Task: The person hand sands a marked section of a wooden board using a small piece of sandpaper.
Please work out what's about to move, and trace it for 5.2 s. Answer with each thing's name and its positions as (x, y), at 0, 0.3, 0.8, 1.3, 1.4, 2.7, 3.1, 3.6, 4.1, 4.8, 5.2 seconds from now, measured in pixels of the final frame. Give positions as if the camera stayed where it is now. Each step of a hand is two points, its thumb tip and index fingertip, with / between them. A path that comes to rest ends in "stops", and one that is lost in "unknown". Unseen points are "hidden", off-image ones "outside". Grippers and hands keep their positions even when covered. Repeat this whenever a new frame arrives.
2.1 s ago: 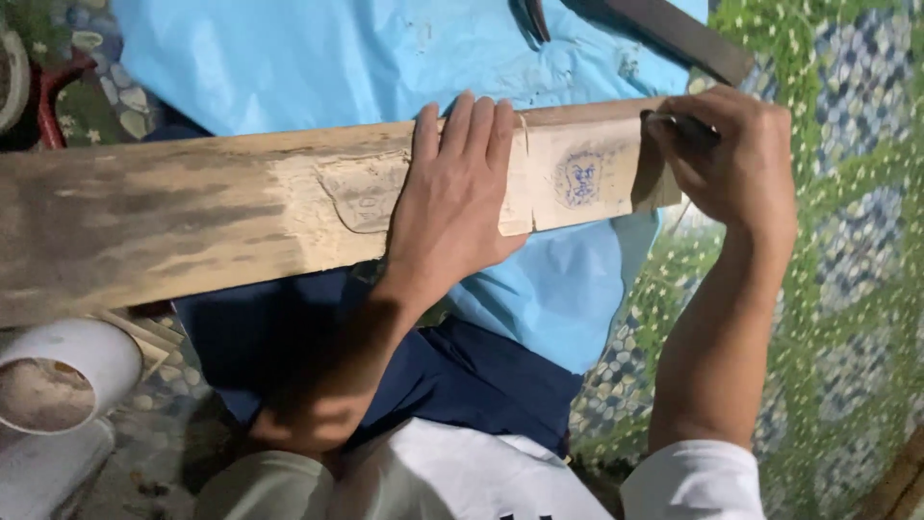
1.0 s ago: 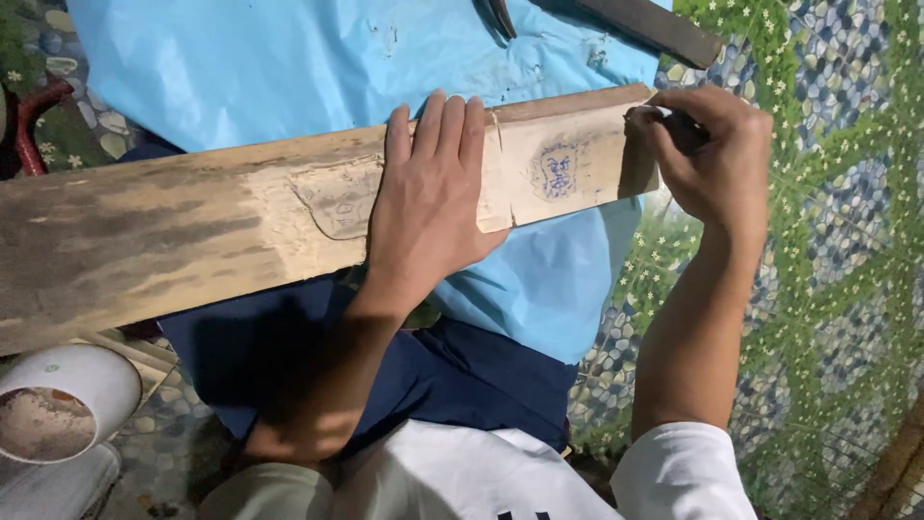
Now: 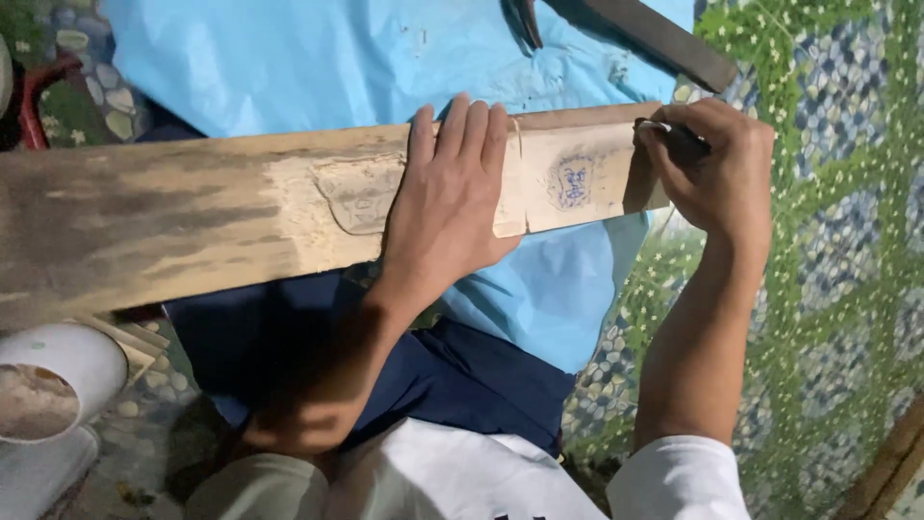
small dark folded sandpaper: (679, 137) (683, 142) (663, 136) (662, 132) (669, 147) (649, 138) (653, 136) (628, 136) (666, 136) stops
right hand: (651, 136)/(660, 117) (653, 138)/(666, 117) (630, 128)/(643, 116) (628, 127)/(641, 113) (636, 138)/(646, 124) (621, 131)/(623, 113) (629, 128)/(633, 112) (601, 131)/(604, 118) (637, 132)/(644, 117) stops

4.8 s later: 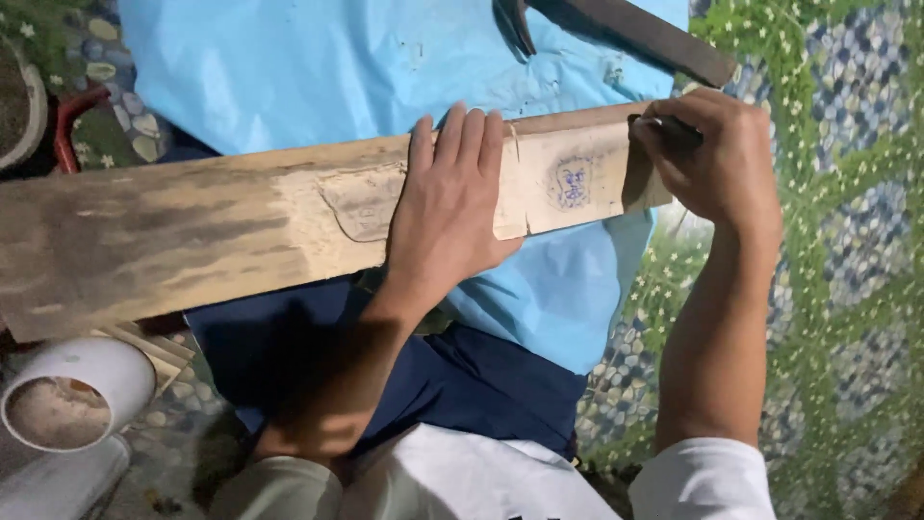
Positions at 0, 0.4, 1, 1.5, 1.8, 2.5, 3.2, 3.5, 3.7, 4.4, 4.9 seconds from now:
small dark folded sandpaper: (674, 131) (668, 132) (669, 122) (645, 129) (644, 124) (640, 125) (643, 133) (652, 132) (638, 137) (642, 143) (651, 127)
right hand: (648, 132)/(652, 113) (645, 133)/(646, 113) (643, 118)/(647, 105) (621, 126)/(622, 111) (622, 121)/(618, 102) (616, 123)/(613, 103) (623, 127)/(617, 109) (631, 128)/(624, 110) (618, 129)/(613, 116) (622, 140)/(620, 123) (628, 123)/(629, 109)

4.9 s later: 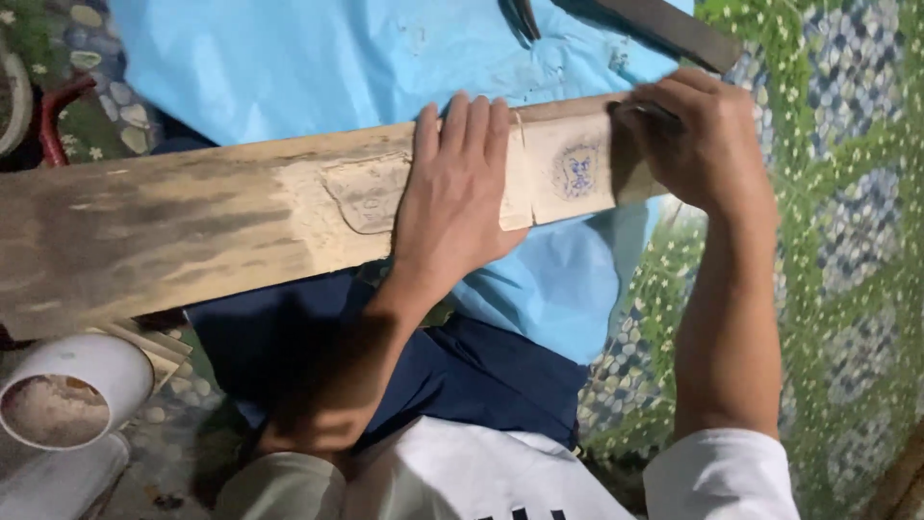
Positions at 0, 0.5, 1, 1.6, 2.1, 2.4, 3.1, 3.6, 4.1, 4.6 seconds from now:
small dark folded sandpaper: (655, 116) (733, 137) (698, 161) (699, 156) (692, 149) (693, 146) (687, 140) (681, 137) (665, 129) (668, 131)
right hand: (632, 112)/(634, 97) (698, 128)/(708, 113) (669, 152)/(685, 138) (674, 147)/(689, 130) (667, 138)/(679, 123) (666, 134)/(676, 120) (658, 126)/(672, 109) (653, 121)/(664, 112) (638, 117)/(646, 99) (641, 118)/(644, 102)

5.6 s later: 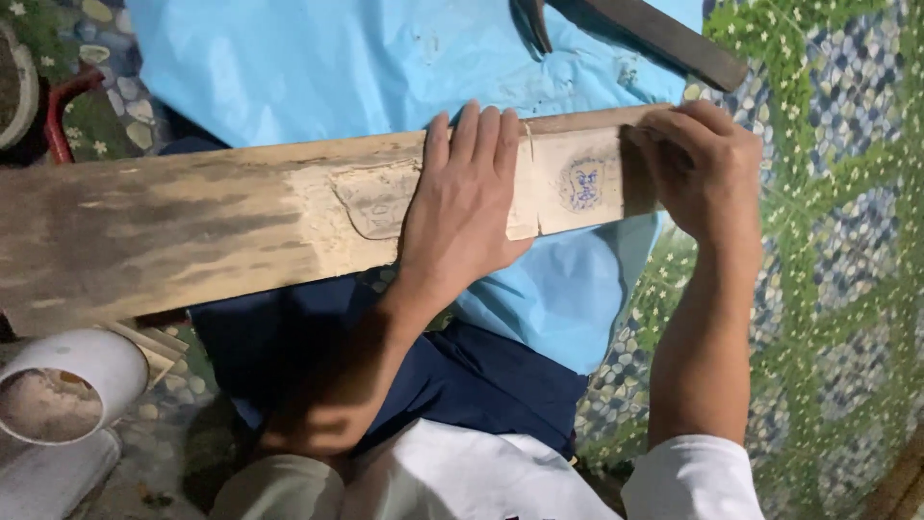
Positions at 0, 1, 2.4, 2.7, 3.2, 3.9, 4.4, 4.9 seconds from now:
small dark folded sandpaper: (668, 149) (671, 154) (686, 162) (694, 167) (716, 207) (703, 210) (700, 200) (702, 196)
right hand: (642, 134)/(644, 118) (643, 132)/(642, 122) (662, 147)/(667, 133) (672, 151)/(680, 140) (691, 191)/(704, 177) (682, 194)/(693, 183) (678, 184)/(692, 177) (683, 178)/(698, 171)

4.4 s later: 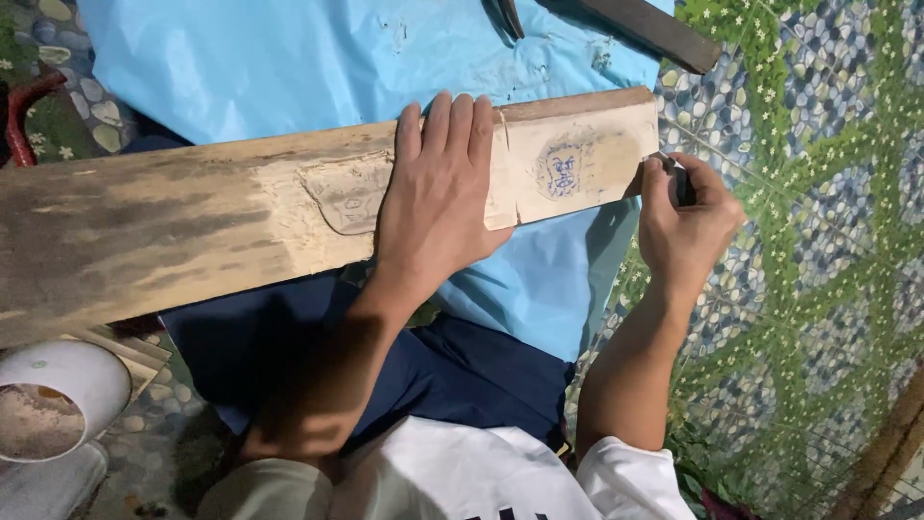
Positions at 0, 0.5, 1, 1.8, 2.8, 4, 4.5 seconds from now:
small dark folded sandpaper: (677, 181) (679, 177) (673, 159) (672, 146) (673, 153) (660, 140) (716, 132)
right hand: (655, 165)/(669, 158) (659, 159)/(674, 151) (658, 147)/(668, 129) (656, 131)/(665, 112) (655, 134)/(666, 120) (637, 123)/(647, 111) (686, 116)/(697, 105)

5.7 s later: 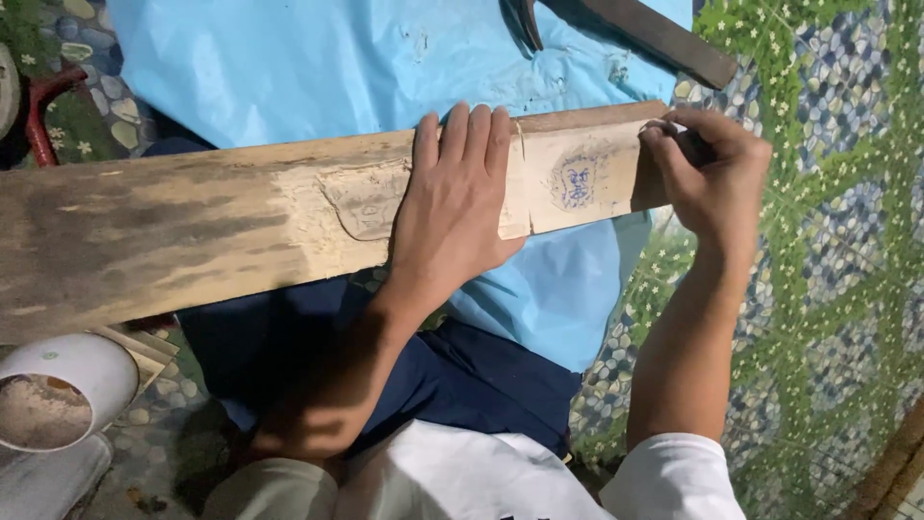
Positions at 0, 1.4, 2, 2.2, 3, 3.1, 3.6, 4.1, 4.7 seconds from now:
small dark folded sandpaper: (686, 142) (700, 131) (674, 128) (692, 117) (659, 134) (674, 121) (653, 117) (639, 135) (634, 135)
right hand: (651, 134)/(664, 115) (667, 118)/(681, 99) (638, 125)/(640, 111) (666, 116)/(660, 97) (632, 117)/(629, 102) (647, 109)/(645, 92) (630, 118)/(619, 101) (602, 131)/(608, 118) (606, 126)/(603, 116)

